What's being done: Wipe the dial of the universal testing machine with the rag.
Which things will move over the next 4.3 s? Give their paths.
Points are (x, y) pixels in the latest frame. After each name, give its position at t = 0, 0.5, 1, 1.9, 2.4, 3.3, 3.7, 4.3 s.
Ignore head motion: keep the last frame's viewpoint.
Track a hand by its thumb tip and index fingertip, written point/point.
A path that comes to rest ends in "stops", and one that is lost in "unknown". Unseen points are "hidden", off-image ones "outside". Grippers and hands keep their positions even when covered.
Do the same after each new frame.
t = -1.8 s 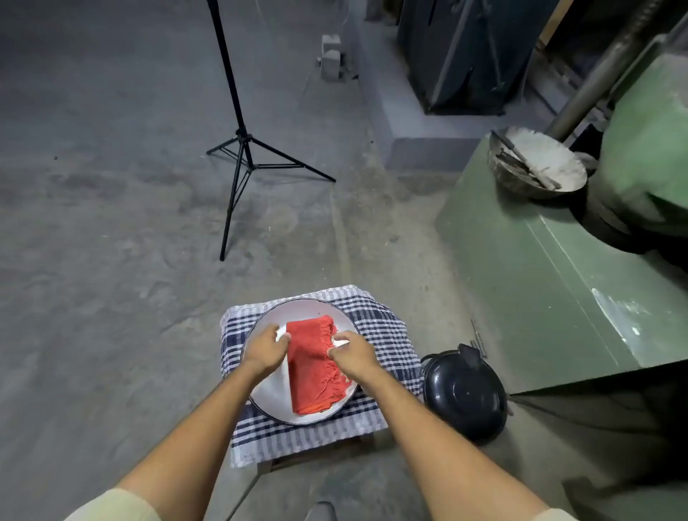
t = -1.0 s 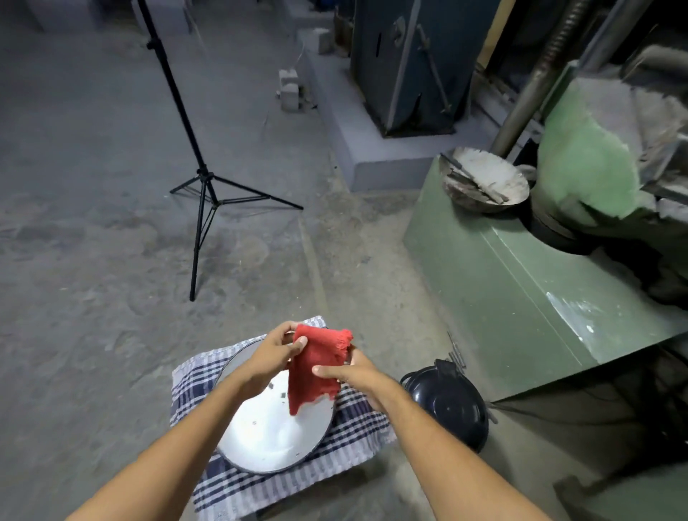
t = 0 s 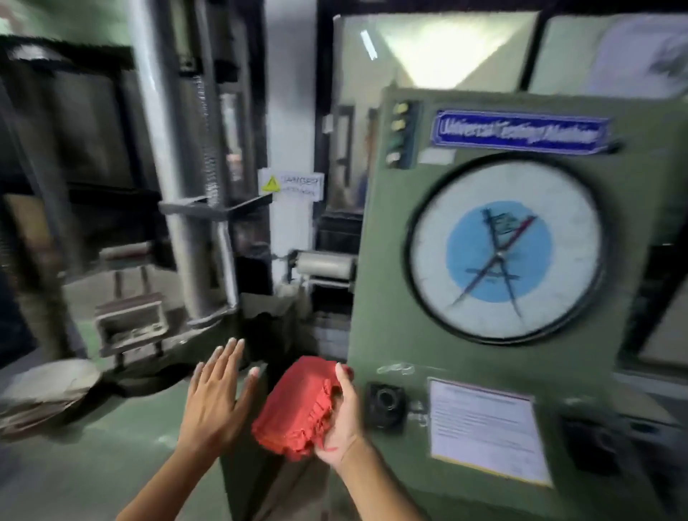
red rag: (299, 408) (528, 293) (551, 220) (506, 213) (505, 199) (488, 206) (508, 196) (570, 245)
left hand: (253, 375)/(240, 343) (459, 265)/(432, 243) (461, 208)/(443, 186) (448, 188)/(443, 167) (449, 186)/(443, 165) (447, 184)/(445, 165) (451, 184)/(443, 165) (464, 197)/(457, 167)
right hand: (330, 368)/(298, 384) (543, 259)/(522, 264) (542, 212)/(573, 199) (495, 214)/(506, 194) (486, 197)/(499, 175) (480, 206)/(477, 183) (487, 201)/(489, 176) (555, 233)/(572, 218)

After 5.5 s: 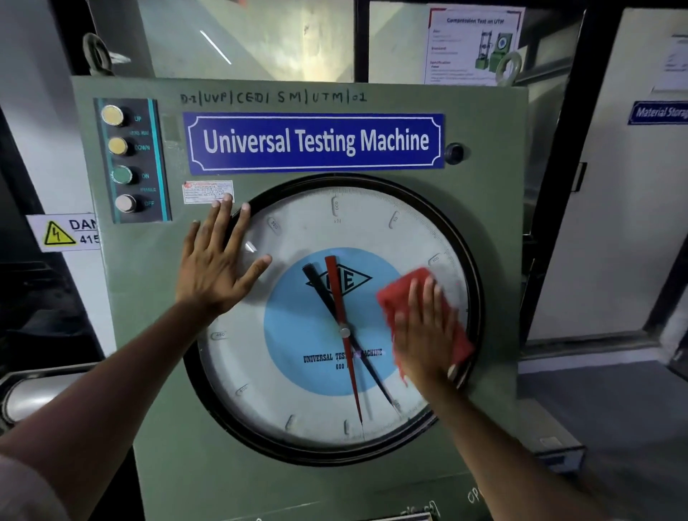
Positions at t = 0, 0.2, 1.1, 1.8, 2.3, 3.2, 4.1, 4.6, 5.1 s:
red rag: (424, 321) (426, 292) (422, 323) (270, 360) (270, 328) (398, 263) (384, 271) (380, 269) (374, 267)
left hand: (262, 254)/(239, 205) (263, 256)/(240, 206) (254, 261)/(229, 213) (227, 229)/(216, 201) (227, 236)/(216, 204) (233, 234)/(221, 202) (240, 238)/(227, 203) (239, 235)/(227, 206) (240, 234)/(229, 209)
right hand: (406, 302)/(421, 274) (410, 291)/(430, 263) (402, 306)/(423, 280) (254, 386)/(231, 351) (252, 344)/(222, 316) (360, 255)/(382, 229) (396, 231)/(403, 219) unknown

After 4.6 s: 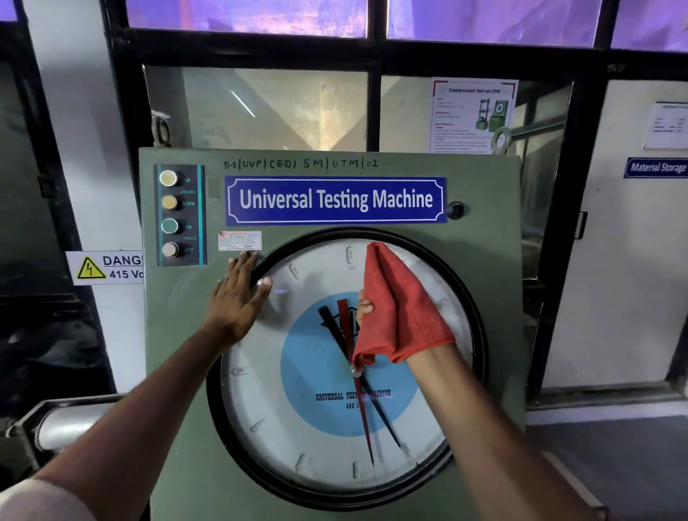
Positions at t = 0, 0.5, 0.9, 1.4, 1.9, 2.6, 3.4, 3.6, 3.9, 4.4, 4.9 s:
red rag: (388, 313) (383, 312) (377, 322) (368, 299) (374, 288) (342, 291) (279, 363) (260, 405) (254, 426) (273, 468) (284, 492)
left hand: (267, 281)/(256, 253) (267, 279)/(257, 256) (266, 281)/(256, 256) (267, 273)/(263, 250) (265, 264)/(266, 243) (260, 259)/(264, 244) (258, 264)/(258, 243) (260, 267)/(260, 243) (248, 292)/(245, 255) (250, 295)/(243, 256) (251, 297)/(242, 256)

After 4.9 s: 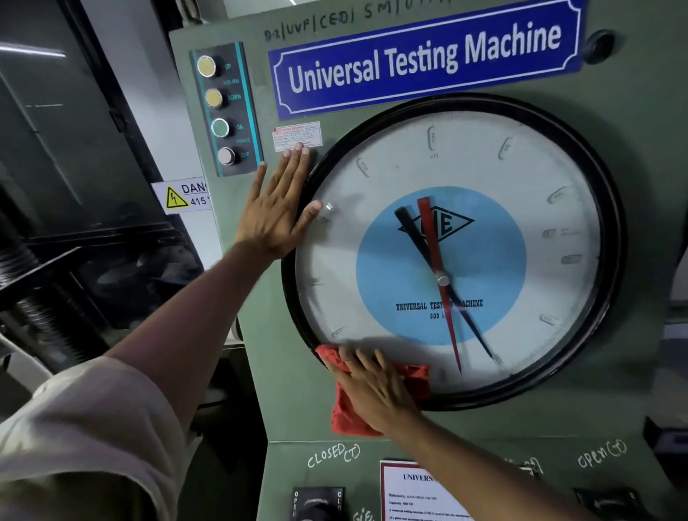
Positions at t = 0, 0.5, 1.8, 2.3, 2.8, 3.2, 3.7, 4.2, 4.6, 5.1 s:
red rag: (370, 391) (385, 402) (589, 426) (573, 379) (556, 331) (560, 307) (557, 303) (565, 259) (513, 187) (444, 180)
left hand: (316, 200)/(300, 153) (319, 215)/(293, 171) (328, 222)/(288, 186) unknown
right hand: (358, 386)/(333, 362) (388, 406)/(357, 383) (580, 407)/(522, 370) unknown

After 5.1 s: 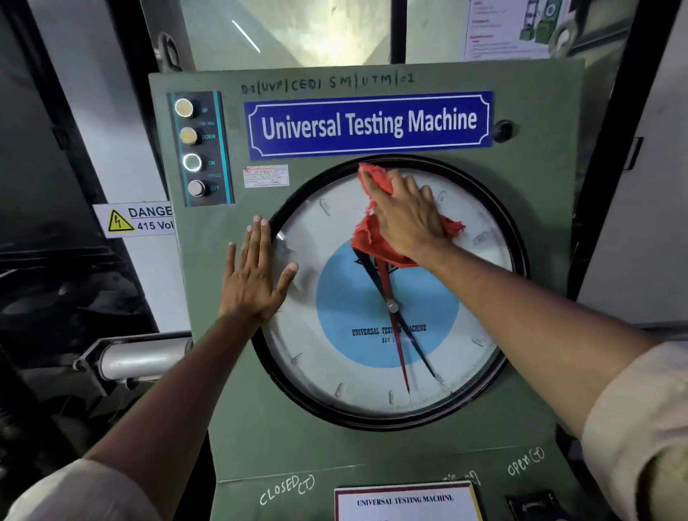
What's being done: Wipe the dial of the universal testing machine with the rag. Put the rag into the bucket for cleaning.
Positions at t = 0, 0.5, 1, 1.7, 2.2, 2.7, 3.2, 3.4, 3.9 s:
red rag: (394, 222) (364, 233) (375, 217) outside outside outside outside outside outside
left hand: (292, 265)/(261, 225) (290, 263)/(262, 223) (234, 244)/(182, 184) unknown
right hand: (387, 208)/(376, 164) (356, 220)/(338, 179) (360, 208)/(335, 153) outside outside unknown

